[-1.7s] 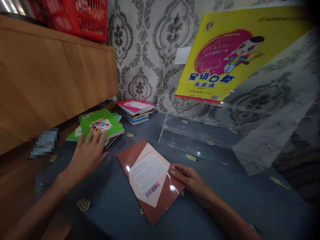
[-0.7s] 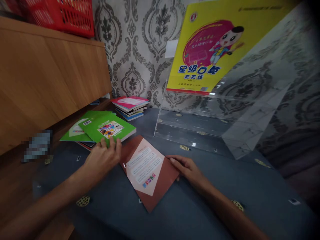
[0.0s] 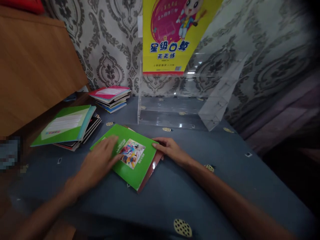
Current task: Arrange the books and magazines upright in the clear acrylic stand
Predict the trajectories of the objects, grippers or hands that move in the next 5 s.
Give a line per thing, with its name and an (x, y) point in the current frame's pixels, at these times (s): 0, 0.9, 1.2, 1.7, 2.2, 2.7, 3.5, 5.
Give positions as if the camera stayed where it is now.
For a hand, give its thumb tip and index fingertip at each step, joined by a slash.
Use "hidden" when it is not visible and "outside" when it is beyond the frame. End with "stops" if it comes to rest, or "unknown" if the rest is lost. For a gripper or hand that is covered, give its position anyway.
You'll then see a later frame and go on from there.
green illustrated storybook: (127, 153) (133, 155) (134, 153) (135, 155) (136, 154) (136, 153) (135, 154) (131, 154)
left hand: (123, 157)/(123, 142) (117, 137)/(117, 134) (116, 136)/(117, 135) (104, 127)/(112, 128) (99, 125)/(109, 132) (99, 124)/(109, 132) (121, 164)/(126, 144) (131, 185)/(141, 163)

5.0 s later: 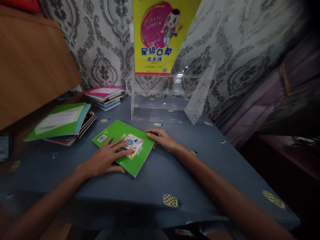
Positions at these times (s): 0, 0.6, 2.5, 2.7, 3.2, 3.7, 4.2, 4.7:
green illustrated storybook: (125, 145) (126, 140) (77, 116) stops
brown-bordered picture puzzle book: hidden (135, 163) (129, 149) (129, 149) (127, 151) (133, 142) (126, 157) (127, 154)
left hand: (125, 171)/(134, 151) (121, 157)/(128, 145) (120, 132)/(120, 124) (120, 133)/(121, 125) (120, 136)/(124, 128) (111, 122)/(128, 128) (116, 131)/(119, 129) (113, 129)/(118, 131)
right hand: (145, 135)/(142, 134) (149, 124)/(142, 133) (142, 140)/(142, 139) (149, 144)/(142, 139) unknown

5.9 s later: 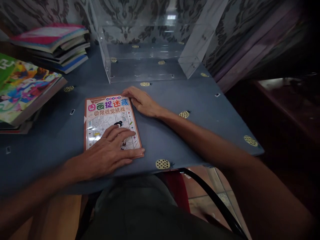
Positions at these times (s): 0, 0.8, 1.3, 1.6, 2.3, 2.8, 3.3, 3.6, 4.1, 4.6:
brown-bordered picture puzzle book: (111, 127) (111, 127) (111, 127) (111, 127) (107, 129) (111, 120) (113, 121) (111, 121) (105, 125) (107, 126)
left hand: (131, 156)/(143, 150) (81, 104)/(93, 99) (85, 105)/(96, 102) (88, 108)/(97, 104) (91, 112)/(90, 104) (89, 100)/(96, 98) (90, 101)/(84, 92) (113, 107)/(113, 104) (125, 110)/(120, 119) (113, 115)/(120, 116)
right hand: (131, 98)/(121, 98) (89, 126)/(82, 125) (94, 177)/(79, 176) (118, 147)/(110, 133) (127, 140)/(123, 123) (126, 103)/(123, 96) (131, 99)/(127, 107) (133, 98)/(126, 108) (121, 123)/(117, 96) (128, 105)/(119, 99)

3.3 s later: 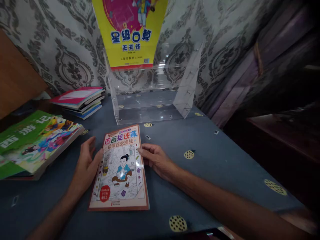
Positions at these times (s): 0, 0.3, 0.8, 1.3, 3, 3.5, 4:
brown-bordered picture puzzle book: (121, 168) (119, 169) (114, 174) (116, 175) (133, 144) (126, 145) (131, 128)
left hand: (102, 147)/(97, 138) (122, 154)/(121, 149) (133, 159)/(128, 165) (122, 164)/(128, 163) (110, 160)/(119, 144) (100, 163)/(111, 143) (109, 145)/(116, 131)
right hand: (137, 149)/(134, 153) (139, 147)/(133, 154) (129, 171)/(125, 143) (135, 154)/(126, 143) unknown

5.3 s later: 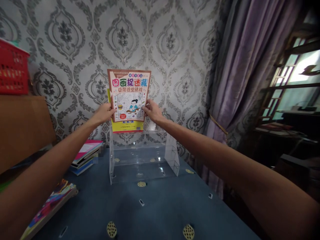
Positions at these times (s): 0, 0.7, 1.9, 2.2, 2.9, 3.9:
brown-bordered picture puzzle book: (129, 96) (127, 107) (127, 113) stops
left hand: (116, 111)/(118, 110) (115, 115)/(114, 117) (112, 116)/(112, 119) (111, 117)/(113, 119) (111, 116)/(113, 119) (113, 117)/(114, 116)
right hand: (141, 108)/(143, 106) (140, 113)/(141, 114) (141, 118)/(142, 120) (141, 118)/(142, 121) (139, 118)/(140, 120) (140, 121)/(141, 117)

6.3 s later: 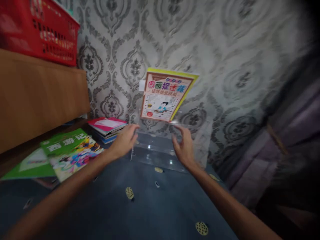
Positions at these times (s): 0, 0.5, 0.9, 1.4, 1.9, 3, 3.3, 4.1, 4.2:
green illustrated storybook: (73, 152) (73, 152) (74, 150) (106, 211) (121, 218) (117, 216) (117, 216) (118, 215) (118, 211)
left hand: (135, 135)/(139, 128) (89, 170)/(99, 158) (68, 174)/(82, 159) outside (113, 202)/(120, 185) (113, 179)/(117, 168) (113, 182)/(114, 170) (102, 206)/(102, 182) (100, 194)/(100, 177)
right hand: (171, 135)/(171, 127) (142, 179)/(138, 179) (125, 167)/(120, 168) (115, 174)/(116, 170) (129, 179)/(129, 170) (128, 229)/(130, 198) outside/(129, 218) (126, 223)/(131, 192) (127, 218)/(132, 189)

